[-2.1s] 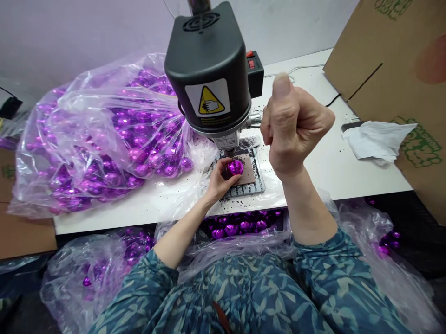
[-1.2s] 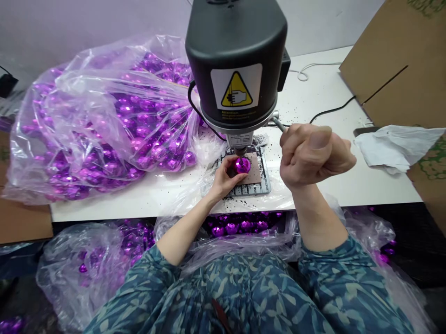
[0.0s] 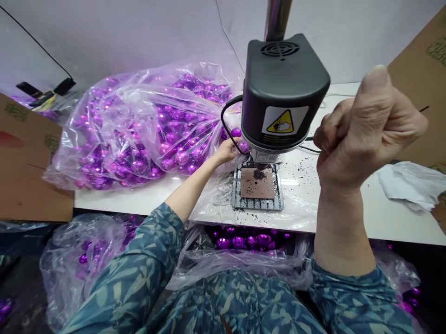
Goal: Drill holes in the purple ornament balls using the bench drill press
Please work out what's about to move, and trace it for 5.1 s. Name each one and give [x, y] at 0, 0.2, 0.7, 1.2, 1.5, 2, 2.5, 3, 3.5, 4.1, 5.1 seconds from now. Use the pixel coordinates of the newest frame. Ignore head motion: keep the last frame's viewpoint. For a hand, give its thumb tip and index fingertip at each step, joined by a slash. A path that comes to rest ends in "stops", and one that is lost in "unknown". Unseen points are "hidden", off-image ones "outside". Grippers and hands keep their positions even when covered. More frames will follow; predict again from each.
shiny purple ornament ball: hidden [236, 138] [227, 171] [242, 182] [246, 178] [237, 176] [244, 175] [252, 178] [259, 182] stops
drill press feed lever: [316, 139] [316, 139] [315, 143] [313, 146] [315, 147] [316, 148] [316, 148] [319, 149] [318, 150] [309, 156] [313, 146]
left hand: [241, 150]/[240, 146] [247, 147]/[243, 142] [229, 168]/[228, 159] [240, 179]/[243, 173] [242, 172]/[245, 167] [231, 167]/[238, 170] [244, 177]/[239, 168] [255, 183]/[248, 171] [262, 191]/[256, 175] [261, 189]/[255, 173] [261, 187]/[255, 173]
right hand: [384, 67]/[333, 135] [384, 73]/[332, 140] [382, 83]/[331, 144] [378, 87]/[332, 144] [382, 88]/[337, 146] [379, 98]/[335, 148] [378, 99]/[329, 148] [380, 106]/[326, 147] [376, 109]/[326, 147] [359, 147]/[327, 177] [365, 84]/[330, 142]

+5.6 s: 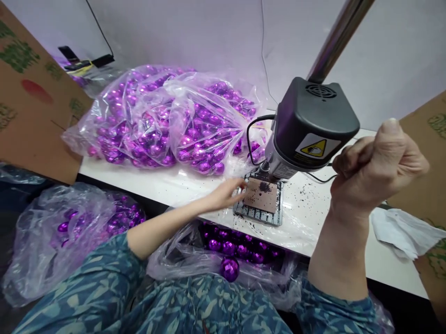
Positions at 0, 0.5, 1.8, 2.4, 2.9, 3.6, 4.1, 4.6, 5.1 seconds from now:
shiny purple ornament ball: hidden [240, 141] [263, 192] [264, 192] [264, 193] [264, 192] [237, 257] hidden hidden
drill press feed lever: [335, 165] [335, 165] [336, 171] [330, 176] [321, 182] [324, 179] [330, 172] stops
left hand: [245, 194]/[248, 191] [241, 150]/[246, 147] [264, 200]/[266, 186] [266, 200]/[262, 185] [266, 200]/[262, 186] [266, 199]/[262, 186] [243, 194]/[245, 193] [235, 156]/[234, 152] [228, 157]/[230, 152]
right hand: [390, 122]/[360, 163] [387, 122]/[363, 164] [394, 138]/[365, 176] [381, 161]/[356, 194] [349, 195]/[343, 212] [370, 177]/[341, 202] [386, 148]/[345, 177] [386, 149]/[364, 189] [381, 153]/[355, 189]

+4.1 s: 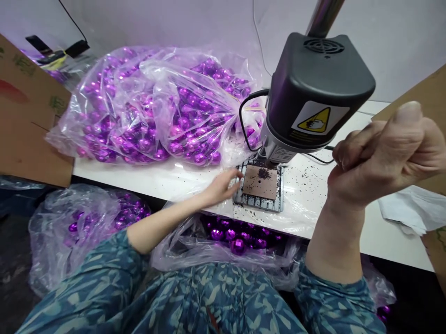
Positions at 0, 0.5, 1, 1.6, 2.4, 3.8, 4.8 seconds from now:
shiny purple ornament ball: hidden hidden [224, 132] [243, 172] [261, 179] [262, 181] hidden
drill press feed lever: [335, 149] [336, 148] [336, 150] [337, 153] [342, 156] [336, 156] [344, 143]
left hand: [241, 183]/[244, 181] [232, 143]/[230, 140] [224, 145]/[226, 140] [245, 171]/[247, 164] [262, 188]/[261, 171] [263, 188]/[260, 173] [230, 140]/[231, 134]
right hand: [414, 108]/[354, 154] [412, 111]/[377, 166] [406, 117]/[366, 167] [415, 120]/[374, 170] [419, 129]/[371, 173] [395, 131]/[347, 171] [421, 76]/[368, 134]

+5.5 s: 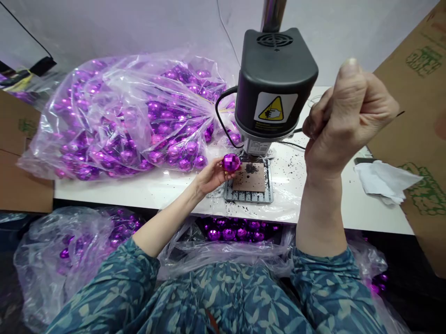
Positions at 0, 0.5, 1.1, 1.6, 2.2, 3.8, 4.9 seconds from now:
shiny purple ornament ball: [231, 163] [240, 170] [250, 174] [250, 174] [251, 174] hidden hidden
shiny purple ornament ball: hidden hidden hidden hidden hidden [211, 135] [245, 169]
drill press feed lever: [305, 130] [305, 132] [307, 133] [299, 143] [296, 150] [301, 124] [305, 130]
left hand: [227, 155]/[237, 160] [244, 178]/[239, 163] [251, 182]/[249, 167] [252, 183]/[249, 167] [252, 183]/[248, 168] [216, 140]/[214, 128] [246, 173]/[243, 162]
right hand: [351, 60]/[326, 119] [354, 66]/[329, 122] [352, 70]/[329, 127] [330, 139]/[316, 171] [305, 164]/[306, 183] [352, 42]/[314, 114] [350, 65]/[329, 122]

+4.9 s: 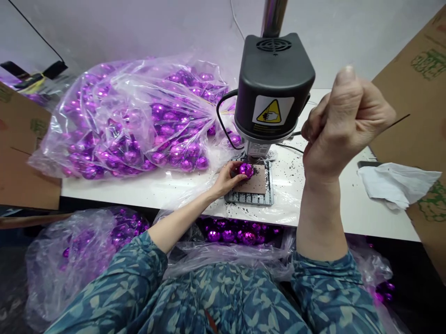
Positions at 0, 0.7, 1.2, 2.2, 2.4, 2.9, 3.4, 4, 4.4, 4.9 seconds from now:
shiny purple ornament ball: [246, 171] [251, 175] [251, 175] [244, 179] [232, 225] hidden hidden hidden hidden hidden
drill press feed lever: [303, 133] [300, 138] [296, 147] [301, 135] [302, 131] [301, 129] [305, 131] [303, 135] [304, 137] [307, 140]
left hand: [247, 175]/[243, 164] [253, 184]/[248, 167] [253, 184]/[249, 168] [250, 185]/[242, 173] [239, 235]/[237, 218] [219, 132]/[220, 126] unknown
right hand: [346, 69]/[327, 124] [344, 94]/[323, 146] [323, 147]/[324, 174] [338, 82]/[318, 131] [347, 68]/[321, 121] [349, 71]/[319, 129] [349, 79]/[321, 134] [347, 82]/[321, 134] [349, 85]/[324, 137] [360, 89]/[325, 140]

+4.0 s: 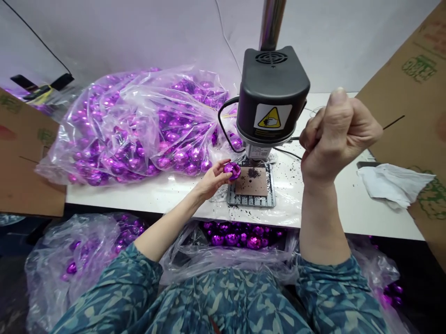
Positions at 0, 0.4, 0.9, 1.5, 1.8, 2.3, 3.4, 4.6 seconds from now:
shiny purple ornament ball: [232, 172] [234, 175] [240, 172] [249, 174] [252, 179] [253, 178] [243, 232] hidden
drill press feed lever: [302, 138] [303, 140] [305, 143] [307, 144] [306, 144] [300, 149] [301, 138] [301, 139]
left hand: [232, 172]/[231, 161] [228, 165]/[233, 163] [240, 172]/[239, 163] [251, 180]/[247, 165] [255, 186]/[250, 171] [256, 187]/[250, 171] [249, 245]/[249, 227] [224, 147]/[221, 138]
right hand: [339, 91]/[318, 137] [340, 93]/[321, 140] [349, 98]/[322, 142] [347, 101]/[320, 146] [345, 102]/[320, 145] [326, 142]/[317, 171] [338, 89]/[320, 135] [340, 100]/[315, 145]

